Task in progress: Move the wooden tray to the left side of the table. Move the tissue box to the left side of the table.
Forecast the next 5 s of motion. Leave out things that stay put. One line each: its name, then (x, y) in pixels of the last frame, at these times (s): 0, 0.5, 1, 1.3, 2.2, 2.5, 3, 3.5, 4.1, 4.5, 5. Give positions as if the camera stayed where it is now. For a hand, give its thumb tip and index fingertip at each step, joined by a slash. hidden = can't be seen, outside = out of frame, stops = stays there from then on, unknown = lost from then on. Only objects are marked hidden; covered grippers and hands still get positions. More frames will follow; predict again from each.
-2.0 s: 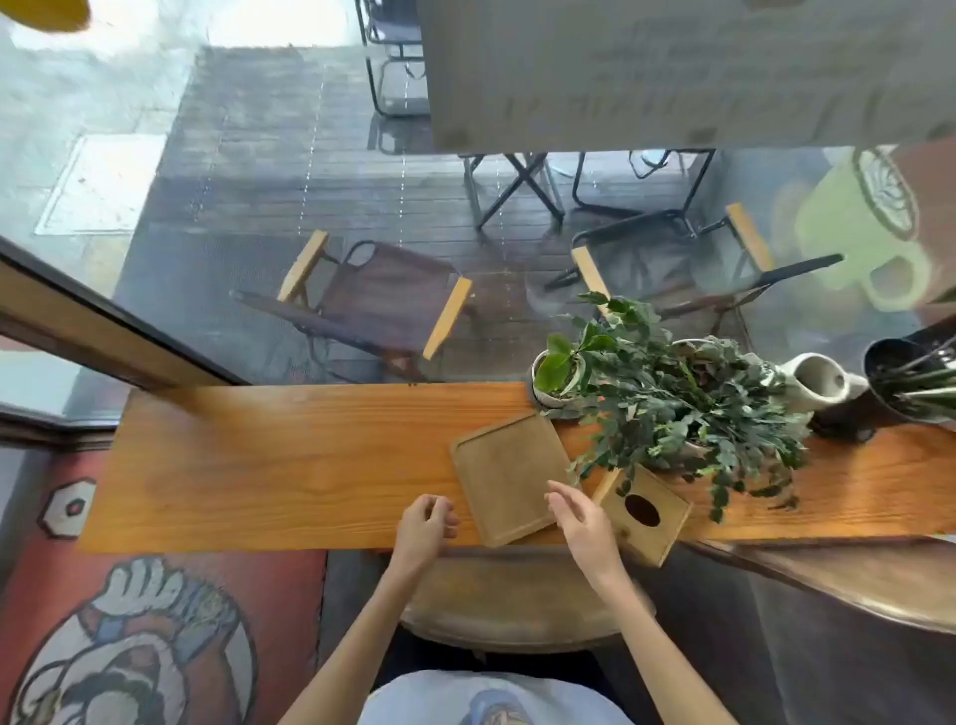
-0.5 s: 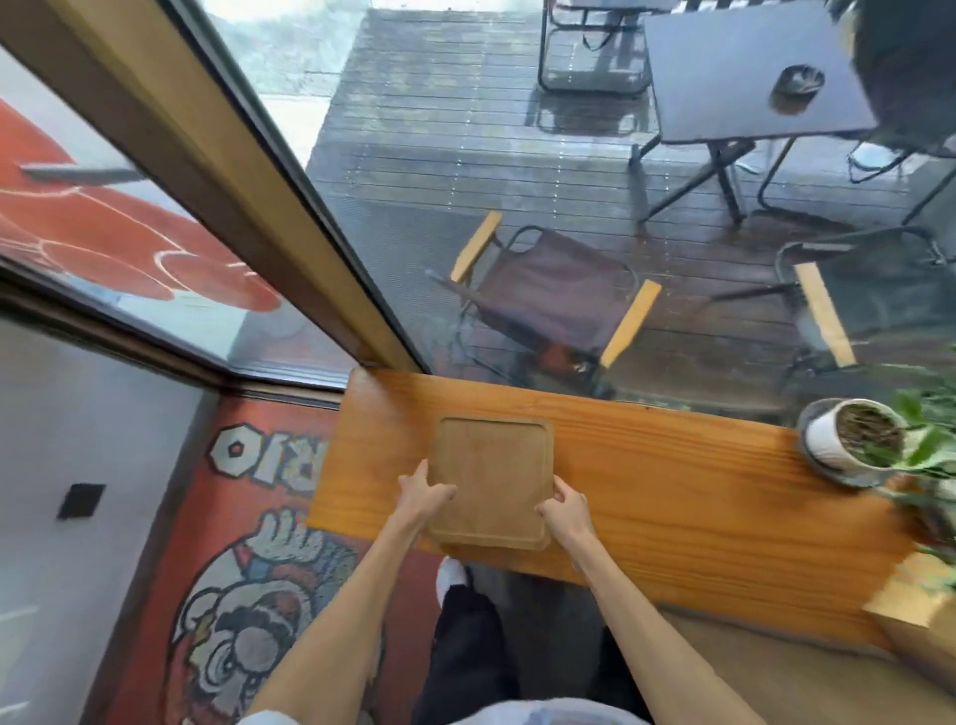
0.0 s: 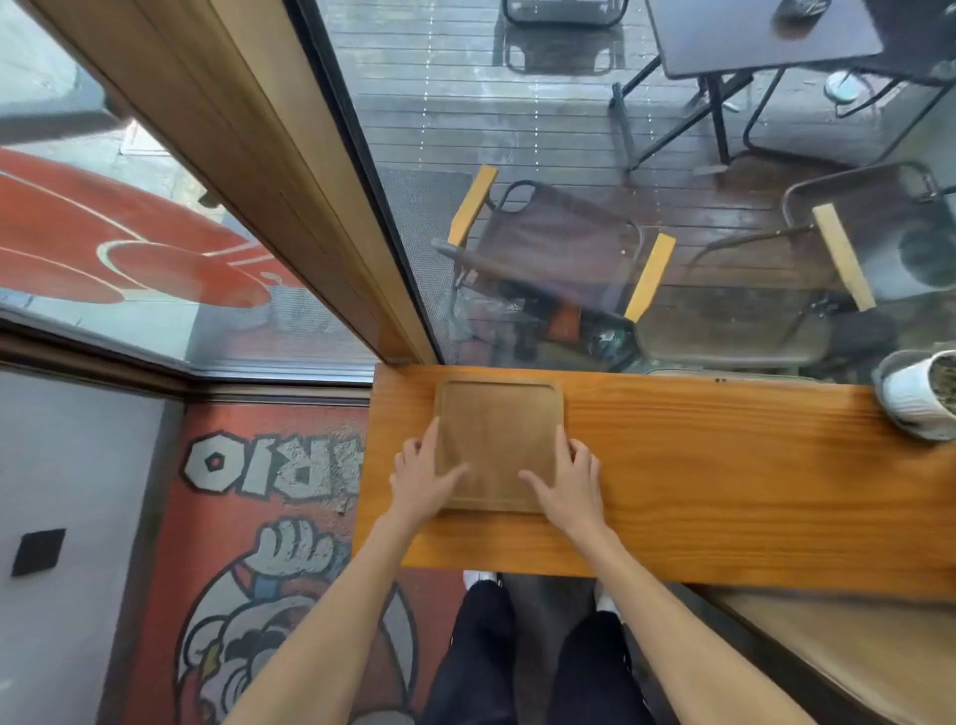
wooden tissue box: outside outside outside outside outside outside outside outside outside outside (930, 520)
left hand: (470, 470)/(437, 422) (469, 521)/(454, 469) (467, 518)/(451, 471) (465, 514)/(452, 467) (451, 511)/(453, 470) (452, 514)/(453, 468) (458, 518)/(460, 471) (458, 503)/(469, 459) (852, 556)/(861, 520) outside outside/(891, 483)
right hand: (522, 476)/(561, 431) (515, 522)/(540, 465) (518, 516)/(543, 466) (522, 512)/(546, 464) (533, 506)/(547, 464) (533, 506)/(548, 464) (534, 509)/(547, 464) (548, 527)/(548, 544) outside outside outside

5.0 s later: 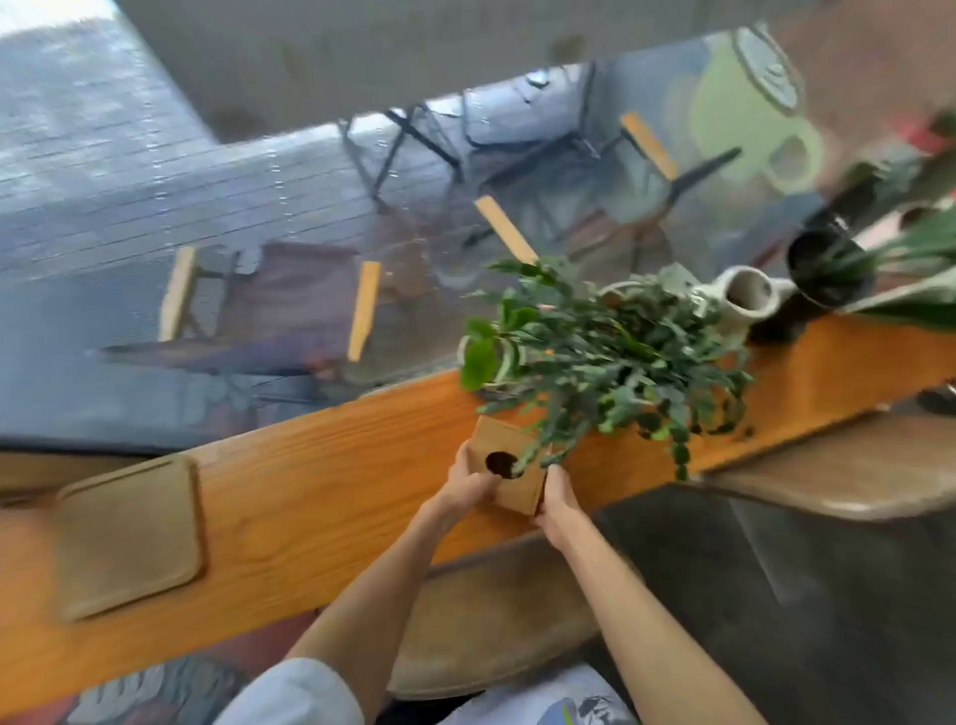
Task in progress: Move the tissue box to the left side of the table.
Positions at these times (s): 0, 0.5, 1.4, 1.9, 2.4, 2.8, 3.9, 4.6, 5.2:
square wooden tray: (128, 535) (128, 535) (128, 535) (128, 535) (128, 535) (124, 534) (117, 535) (108, 537) (108, 537)
wooden tissue box: (506, 466) (73, 593) outside outside outside (8, 534) (8, 534) outside outside
left hand: (501, 480)/(471, 447) (33, 600)/(20, 582) outside outside outside outside outside outside outside
right hand: (548, 461)/(516, 473) (89, 582)/(116, 539) outside outside/(10, 502) (4, 522)/(64, 490) (55, 519)/(97, 485) (60, 520)/(105, 490) outside (1, 570)/outside

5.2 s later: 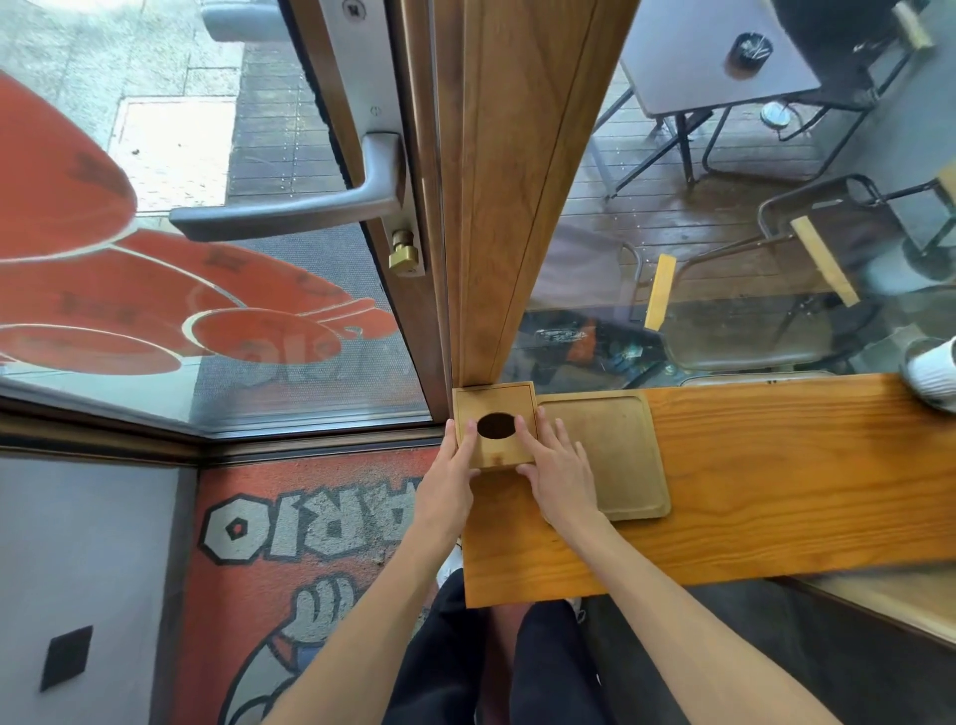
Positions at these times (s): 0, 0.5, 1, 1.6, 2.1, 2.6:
left hand: (456, 474)/(470, 417) (467, 474)/(471, 418) (557, 554)/(570, 507) (551, 569)/(572, 517) (560, 597)/(555, 570) outside/(587, 717)
right hand: (522, 466)/(521, 415) (512, 467)/(521, 413) (620, 530)/(645, 493) (628, 537)/(644, 490) (662, 558)/(657, 516) (759, 629)/(745, 612)

